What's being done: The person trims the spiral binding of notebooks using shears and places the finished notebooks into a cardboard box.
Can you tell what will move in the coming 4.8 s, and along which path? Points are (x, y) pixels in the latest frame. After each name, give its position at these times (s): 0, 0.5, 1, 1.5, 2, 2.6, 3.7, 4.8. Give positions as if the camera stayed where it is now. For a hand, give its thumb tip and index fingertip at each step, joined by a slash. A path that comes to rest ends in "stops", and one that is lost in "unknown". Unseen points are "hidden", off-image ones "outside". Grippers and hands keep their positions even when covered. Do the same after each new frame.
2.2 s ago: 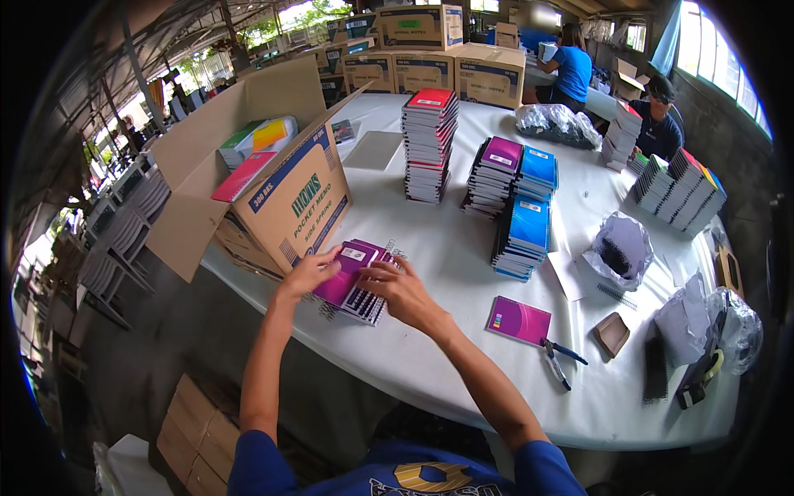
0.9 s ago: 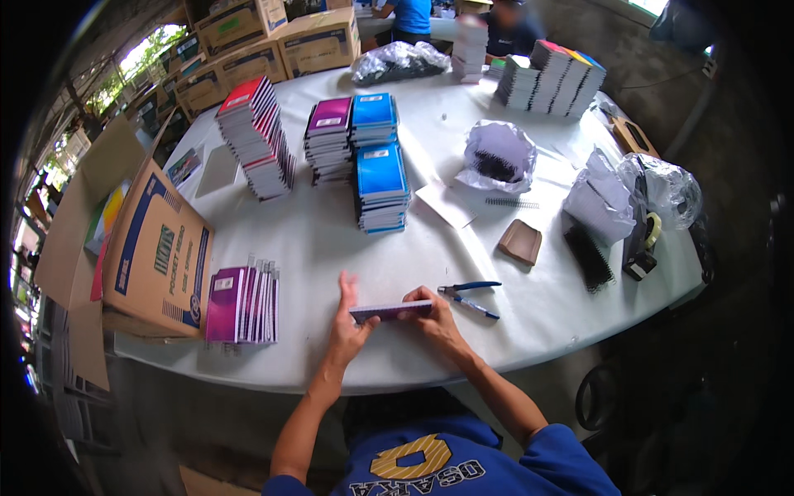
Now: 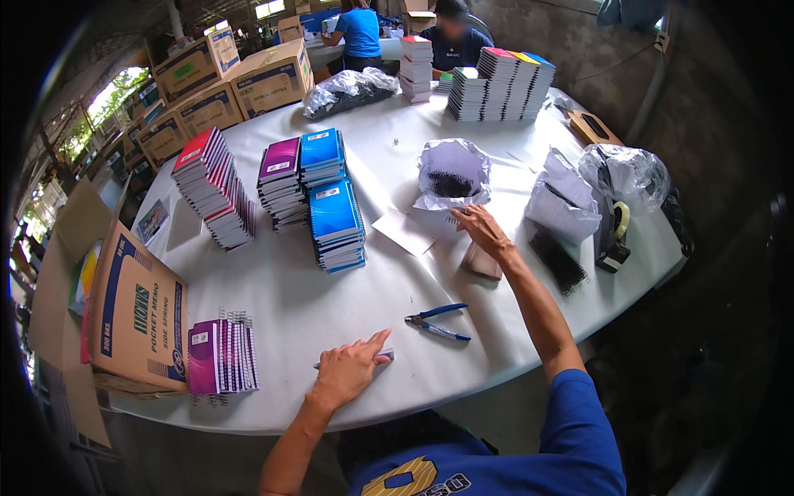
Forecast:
purple notebook: (360, 358) (362, 354) (363, 355) (356, 353) (353, 352) (344, 358) (359, 365) (357, 362)
black spiral coil: (469, 223) (416, 286) (408, 305) (382, 300) (395, 331) (393, 345) (406, 356) (382, 358)
brown folded pad: (483, 262) (483, 262) (483, 262) (483, 262) (483, 262) (483, 262) (376, 346) (355, 344)
left hand: (383, 358)/(385, 327) (382, 350)/(378, 315) (383, 351)/(380, 322) (377, 354)/(370, 321) (375, 350)/(370, 318) (387, 350)/(385, 323) (365, 364)/(360, 312) (361, 358)/(316, 310)
right hand: (460, 223)/(454, 217) (425, 284)/(408, 278) (412, 312)/(403, 304) (393, 305)/(387, 288) (394, 336)/(382, 329) (394, 349)/(390, 339) (401, 347)/(377, 338) (371, 343)/(368, 332)

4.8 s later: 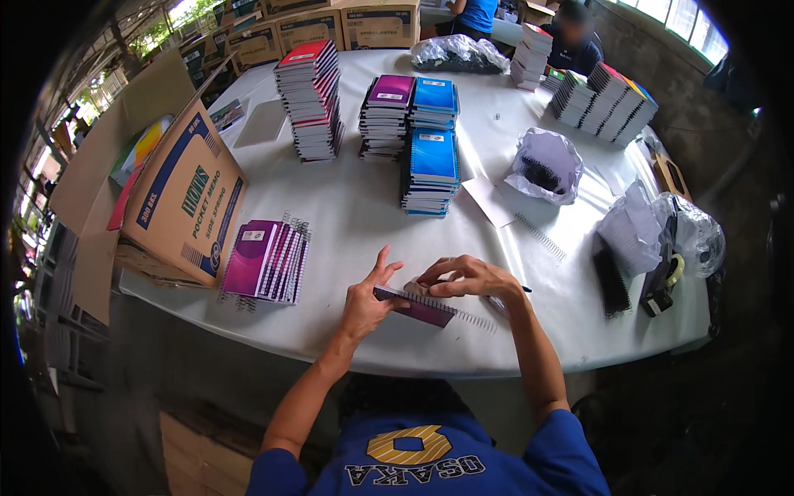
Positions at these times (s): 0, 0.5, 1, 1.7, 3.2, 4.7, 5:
purple notebook: (416, 308) (418, 312) (422, 311) (422, 311) (343, 241) (284, 255) (305, 239)
stack of purple spiral notebooks: (266, 260) (266, 260) (266, 260) (266, 260) (266, 260) (282, 262) (304, 246)
blue-handled cutting pliers: (501, 298) (501, 298) (501, 298) (499, 290) (438, 283) (444, 282) (444, 282)
black spiral coil: (447, 310) (437, 311) (430, 309) (427, 302) (351, 242) hidden hidden
brown folded pad: (418, 289) (419, 289) (445, 267) (489, 255) stops
left hand: (414, 306)/(384, 246) (411, 310)/(386, 251) (407, 312)/(401, 262) (405, 313)/(412, 280) (349, 266)/(335, 225) (251, 234)/(282, 247) (280, 223)/(303, 235)
right hand: (435, 293)/(428, 283) (438, 296)/(424, 286) (461, 280)/(453, 268) (498, 308)/(491, 282) (431, 290)/(424, 272) (314, 233)/(291, 254) (329, 230)/(319, 239)

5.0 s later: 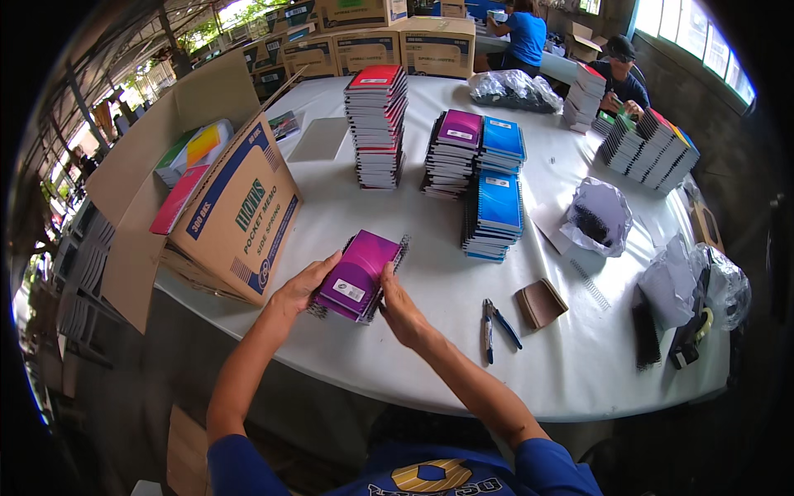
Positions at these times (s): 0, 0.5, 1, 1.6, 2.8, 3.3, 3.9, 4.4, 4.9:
purple notebook: (359, 272) (372, 322) (360, 299) (359, 315) (366, 317) stops
stack of purple spiral notebooks: (357, 279) (371, 327) (366, 308) (367, 323) (368, 330) stops
blue-handled cutting pliers: (496, 326) (496, 326) (496, 326) (490, 330) (416, 355) (413, 341) (411, 346) (411, 350) (416, 355)
left hand: (334, 252)/(355, 266) (364, 277)/(376, 302) (359, 253)/(367, 287) (405, 332)/(406, 299) (413, 304)/(449, 283) (410, 302)/(442, 284) (411, 302)/(444, 284) (410, 308)/(451, 286) (414, 312)/(453, 290)
right hand: (386, 267)/(370, 272) (392, 385)/(400, 361) (342, 356)/(338, 324) (472, 360)/(484, 328) (437, 330)/(394, 360) (429, 320)/(391, 355) (431, 324)/(393, 354) (430, 327)/(391, 356) (437, 331)/(396, 359)

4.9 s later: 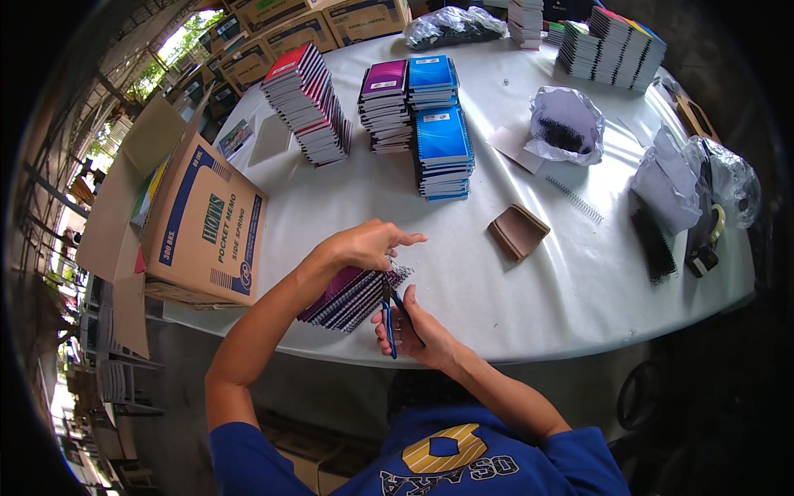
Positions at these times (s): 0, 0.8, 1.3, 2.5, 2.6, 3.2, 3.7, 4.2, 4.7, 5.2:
purple notebook: (335, 284) (316, 266) stops
stack of purple spiral notebooks: (346, 296) (341, 289) (341, 288) (339, 280) (339, 281) (335, 281) stops
blue-handled cutting pliers: (392, 311) (398, 311) (404, 310) (408, 308) (404, 315) (404, 317) (432, 322) (512, 285) stops
bunch of wire offcuts: hidden hidden hidden hidden hidden (423, 272) (427, 270) (439, 267) (503, 201) (558, 140)
left hand: (388, 269)/(424, 236) (390, 272)/(429, 245) (391, 272)/(430, 246) (394, 267)/(431, 244) (393, 267)/(432, 244) (397, 273)/(436, 253) (405, 276)/(440, 252) (442, 283)/(441, 226) (415, 351)/(410, 312) (358, 352)/(306, 337)
right hand: (413, 282)/(379, 320) (412, 285)/(384, 325) (417, 285)/(390, 324) (416, 279)/(396, 318) (416, 282)/(394, 322) (417, 283)/(391, 323) (433, 292)/(428, 323) (439, 293)/(444, 253) (505, 235)/(488, 221) (557, 149)/(556, 143)

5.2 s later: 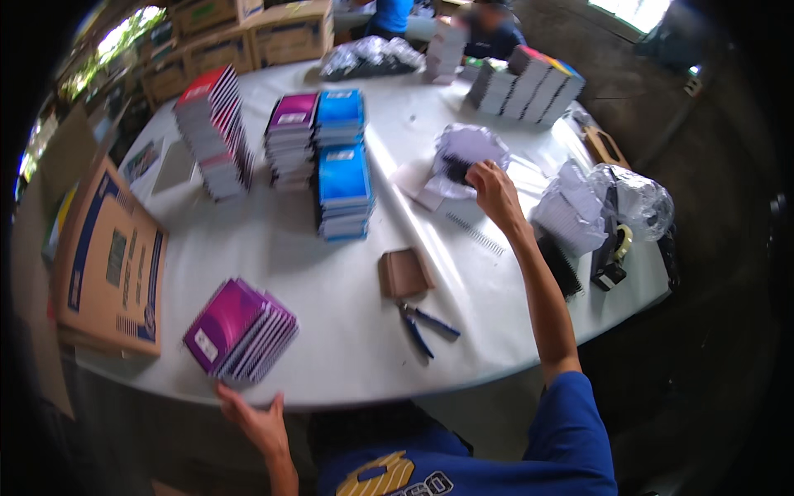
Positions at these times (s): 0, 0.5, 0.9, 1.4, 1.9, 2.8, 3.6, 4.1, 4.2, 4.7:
stack of purple spiral notebooks: (242, 332) (228, 331) (214, 336) (214, 337) (211, 338) (209, 338) (208, 338) (209, 336) (208, 336) (202, 342)
blue-handled cutting pliers: (422, 326) (387, 336) (360, 348) (269, 359) (267, 357) (270, 354) (280, 348) (260, 346) (264, 347) (265, 354)
left hand: (275, 394)/(221, 383) (263, 358)/(213, 341) (262, 352)/(202, 336) (276, 348)/(209, 337) (276, 350)/(212, 336) (281, 344)/(210, 338) (280, 337)/(208, 335) (279, 338)/(209, 335) (279, 339)/(209, 335) (274, 341)/(206, 341)
right hand: (469, 185)/(469, 179) (404, 344)/(398, 315) (393, 345)/(374, 321) (318, 330)/(291, 331) (315, 332)/(292, 334) (317, 328)/(303, 325) (330, 323)/(324, 319) (314, 311)/(290, 319) (315, 311)/(292, 320) (318, 328)/(307, 319)

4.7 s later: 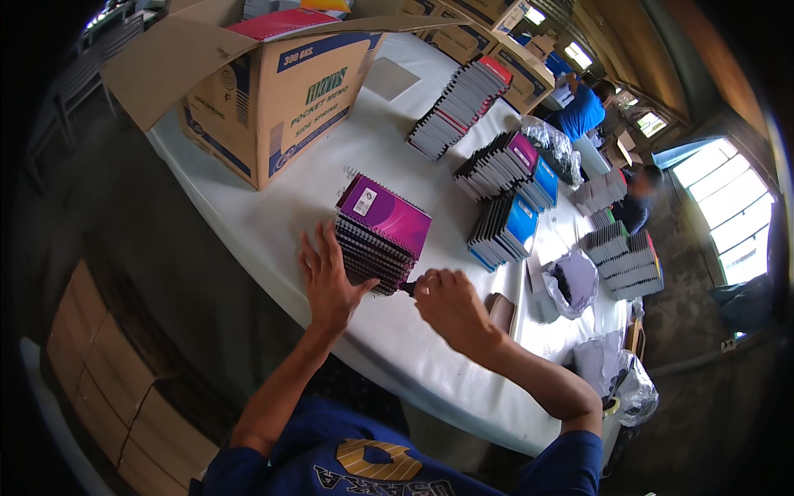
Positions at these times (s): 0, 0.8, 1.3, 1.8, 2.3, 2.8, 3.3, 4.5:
blue-handled cutting pliers: (419, 289) (429, 279) (430, 273) (434, 266) (434, 264) (426, 271) (436, 259) (434, 267)
left hand: (375, 279)/(326, 225) (425, 230)/(426, 213) stops
right hand: (435, 301)/(434, 289) (448, 292)/(441, 280) (446, 283)/(437, 271) (454, 272)/(436, 262) (454, 269)/(439, 259) (454, 285)/(449, 276) (459, 263)/(445, 255) (455, 275)/(439, 264)

